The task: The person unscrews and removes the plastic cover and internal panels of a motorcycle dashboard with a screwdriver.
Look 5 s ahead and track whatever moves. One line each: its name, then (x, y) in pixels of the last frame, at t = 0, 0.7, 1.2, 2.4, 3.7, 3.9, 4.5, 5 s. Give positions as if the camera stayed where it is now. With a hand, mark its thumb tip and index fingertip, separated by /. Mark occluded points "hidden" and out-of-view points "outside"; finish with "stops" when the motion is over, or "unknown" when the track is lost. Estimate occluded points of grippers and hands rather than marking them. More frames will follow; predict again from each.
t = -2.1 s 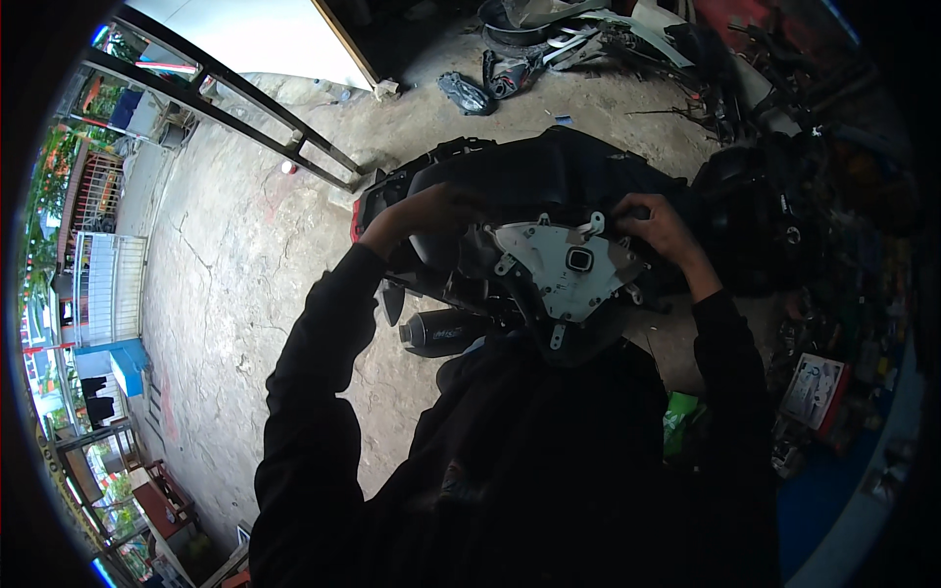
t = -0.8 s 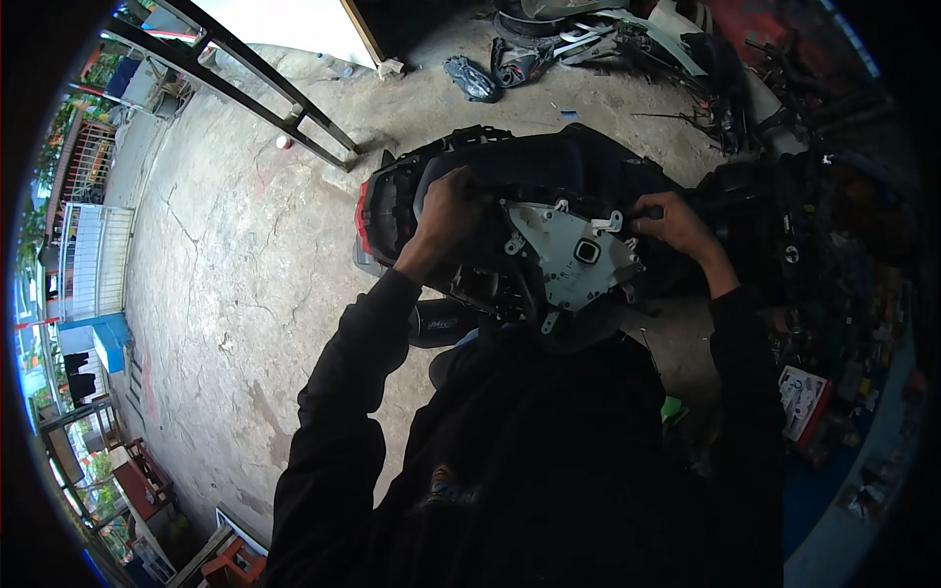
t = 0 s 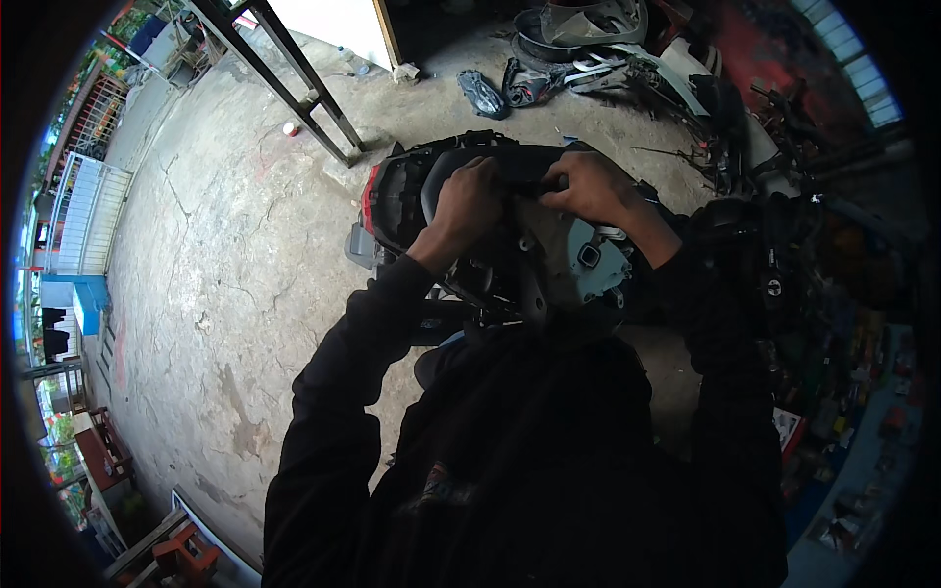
black plastic dashboard cover: (551, 306) (543, 288) (543, 285) (530, 282) (521, 290) stops
dark-handled screwdriver: (556, 182) (558, 156) (560, 149) hidden hidden (526, 207) (557, 160) (573, 193)
left hand: (497, 186)/(494, 176) (500, 186)/(495, 178) (495, 198)/(494, 188) (510, 219)/(510, 218) (499, 240)/(501, 236) (497, 240)/(498, 237) (496, 240)/(498, 236) (500, 228)/(504, 232)
right hand: (547, 194)/(554, 182) (575, 121)/(572, 139) (572, 108)/(572, 126) (552, 130)/(559, 157) (536, 143)/(547, 171) (539, 141)/(553, 169) (538, 158)/(538, 167) (506, 217)/(509, 212)

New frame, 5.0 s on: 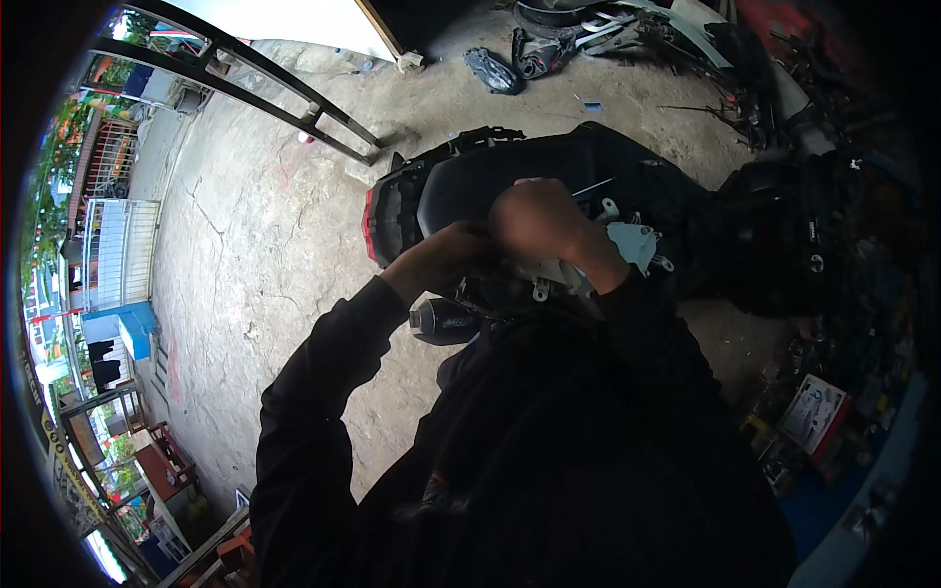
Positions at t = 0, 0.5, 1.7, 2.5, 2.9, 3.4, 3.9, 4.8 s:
white-backed speedometer unit with clear lens: (576, 273) (618, 253) (579, 231) (576, 247) (577, 252) (578, 256) (593, 265) (607, 300)
black plastic dashboard cover: (529, 298) (527, 296) (560, 301) (541, 321) (537, 326) (536, 328) (540, 328) (535, 375)
dark-handled screwdriver: (576, 194) (577, 193) (613, 168) (662, 213) (668, 219) (659, 225) (674, 224) (692, 236)
left hand: (502, 241)/(510, 241) (502, 247)/(506, 247) (470, 207)/(471, 203) (463, 193)/(468, 194) (466, 189)/(467, 187) (472, 194)/(470, 188) (554, 243)/(558, 216) (519, 280)/(533, 233)
right hand: (506, 230)/(509, 223) (508, 232)/(511, 226) (603, 197)/(596, 158) (650, 224)/(648, 211) (654, 235)/(650, 220) (647, 236)/(645, 225) (662, 239)/(657, 225) (682, 272)/(660, 236)

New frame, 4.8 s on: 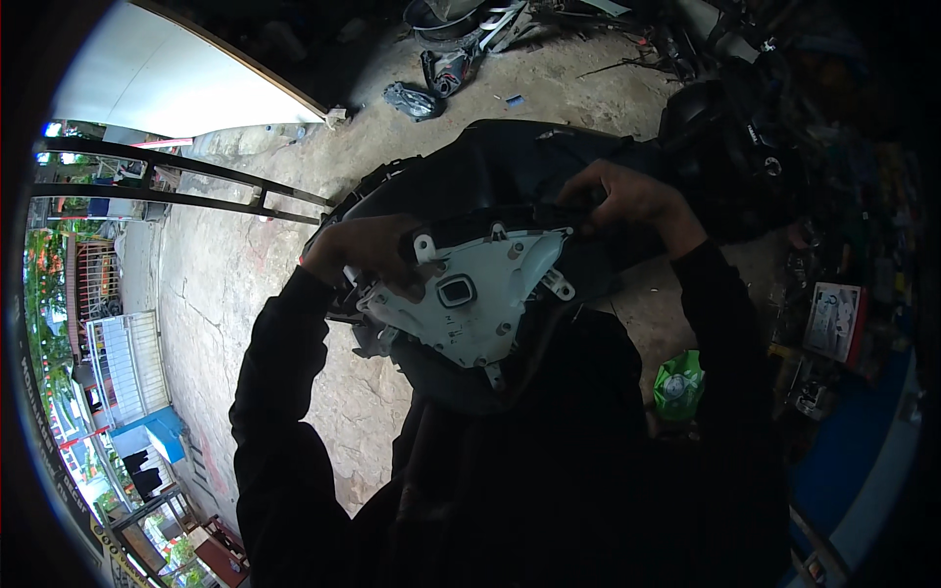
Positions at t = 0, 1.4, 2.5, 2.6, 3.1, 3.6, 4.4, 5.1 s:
white-backed speedometer unit with clear lens: (468, 297) (445, 222) (432, 235) (427, 236) (424, 247) (420, 239) stops
black plastic dashboard cover: (463, 382) (443, 190) (352, 126) (320, 132) (411, 104) (506, 108) (662, 225) (744, 255)
dark-handled screwdriver: (588, 196) hidden hidden hidden hidden hidden (751, 216) (810, 274)
left hand: (418, 301)/(429, 252) (430, 265)/(439, 222) (359, 217)/(318, 177) (339, 208)/(293, 164) (344, 138)/(330, 96) (386, 119)/(409, 111) (611, 237)/(617, 210) (702, 213)/(709, 216)
right hand: (589, 236)/(556, 208) (570, 204)/(552, 165) (519, 234)/(515, 226) (512, 232)/(508, 224) (509, 230)/(511, 222) (624, 147)/(606, 139) (736, 218)/(741, 197) (801, 277)/(806, 253)

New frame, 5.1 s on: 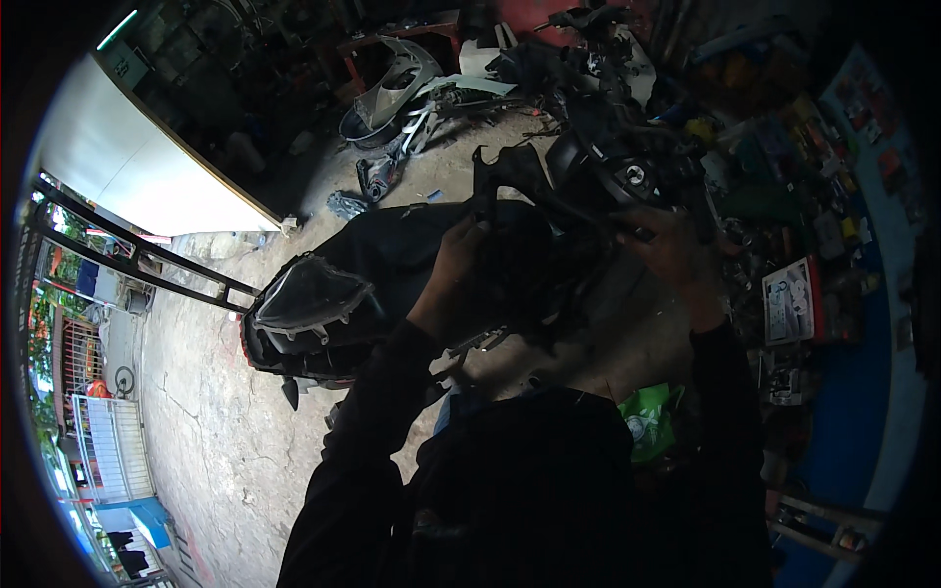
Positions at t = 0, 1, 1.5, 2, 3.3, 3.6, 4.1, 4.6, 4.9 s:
black plastic dashboard cover: (544, 243) (550, 336) (571, 346) (565, 332) (572, 338) (572, 335) (573, 343) (576, 346) (580, 338)
dark-handled screwdriver: (632, 231) (660, 259) (667, 251) (686, 257) (636, 273) (640, 281) (652, 267) (655, 270) (656, 260)
left hand: (487, 222)/(504, 225) (556, 272)/(576, 263) (589, 279)/(599, 284) (583, 272)/(586, 261) (596, 276)/(598, 266) (599, 271)/(601, 258) (601, 277)/(614, 253) (602, 269)/(613, 249) (608, 264)/(618, 247)
right hand: (623, 238)/(617, 214) (671, 264)/(686, 242) (684, 238)/(692, 219) (708, 235)/(710, 224) (620, 287)/(616, 284) (625, 285)/(621, 281) (634, 280)/(628, 279) (637, 281)/(629, 273) (640, 275)/(633, 271)

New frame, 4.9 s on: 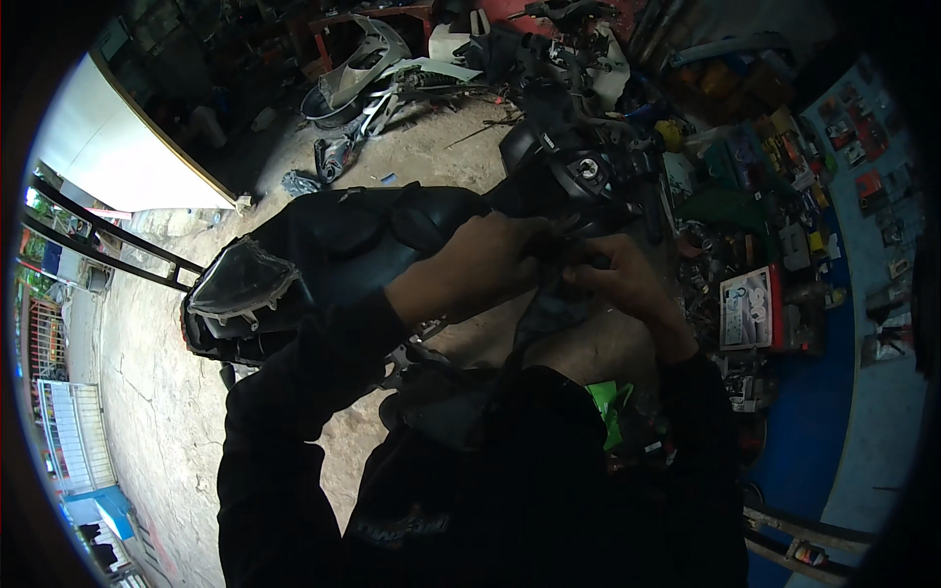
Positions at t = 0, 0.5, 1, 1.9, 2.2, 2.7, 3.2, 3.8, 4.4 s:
black plastic dashboard cover: (500, 338) (512, 338) (515, 336) (526, 347) (492, 361) (452, 402) (454, 385) (450, 402) (459, 406)
dark-handled screwdriver: (591, 259) (672, 246) (593, 245) (598, 243) (572, 283) (535, 349) (551, 343) (548, 355) (564, 369)
left hand: (533, 260)/(549, 241) (541, 267)/(549, 242) (558, 267)/(560, 239) (584, 287)/(587, 267) (548, 318)/(552, 306) (508, 384)/(527, 379) (504, 381)/(528, 382) (499, 394)/(523, 396) (514, 403)/(538, 409)
right hand: (570, 274)/(564, 269) (746, 218)/(727, 234) (669, 201)/(656, 239) (593, 157)/(612, 205) (562, 209)/(583, 251) (550, 292)/(567, 322) (592, 267)/(597, 301) (598, 277)/(603, 310) (606, 288)/(609, 325)

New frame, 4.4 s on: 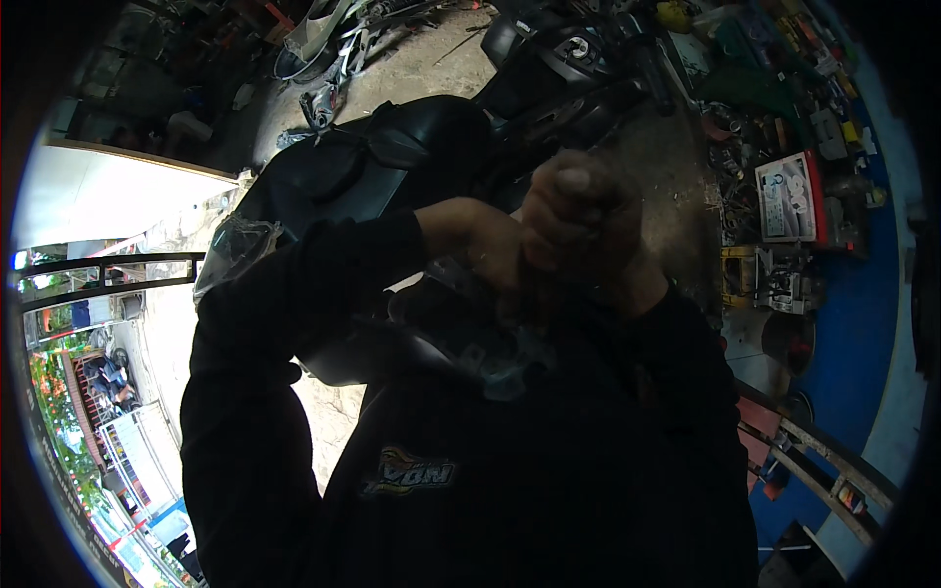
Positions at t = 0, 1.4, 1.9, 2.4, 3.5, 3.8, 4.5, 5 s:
black plastic dashboard cover: (448, 335) (491, 216) (493, 219) (490, 224) (505, 230) (512, 233) (517, 227) (494, 207)
dark-handled screwdriver: (541, 279) (547, 121) (562, 112) (629, 111) (637, 102) (546, 62) (542, 59) (618, 105)
left hand: (510, 323)/(544, 325) (498, 147)/(505, 141) (498, 150)/(501, 120) (503, 145)/(506, 122) (519, 140)/(504, 103) (524, 139)/(507, 95) (518, 146)/(497, 98) (495, 127)/(498, 108)
right hand: (577, 162)/(597, 212) (531, 118)/(534, 115) (543, 126)/(541, 106) (542, 143)/(524, 132) (566, 140)/(550, 137) (556, 123)/(554, 111) (543, 130)/(548, 116) (510, 124)/(519, 102)

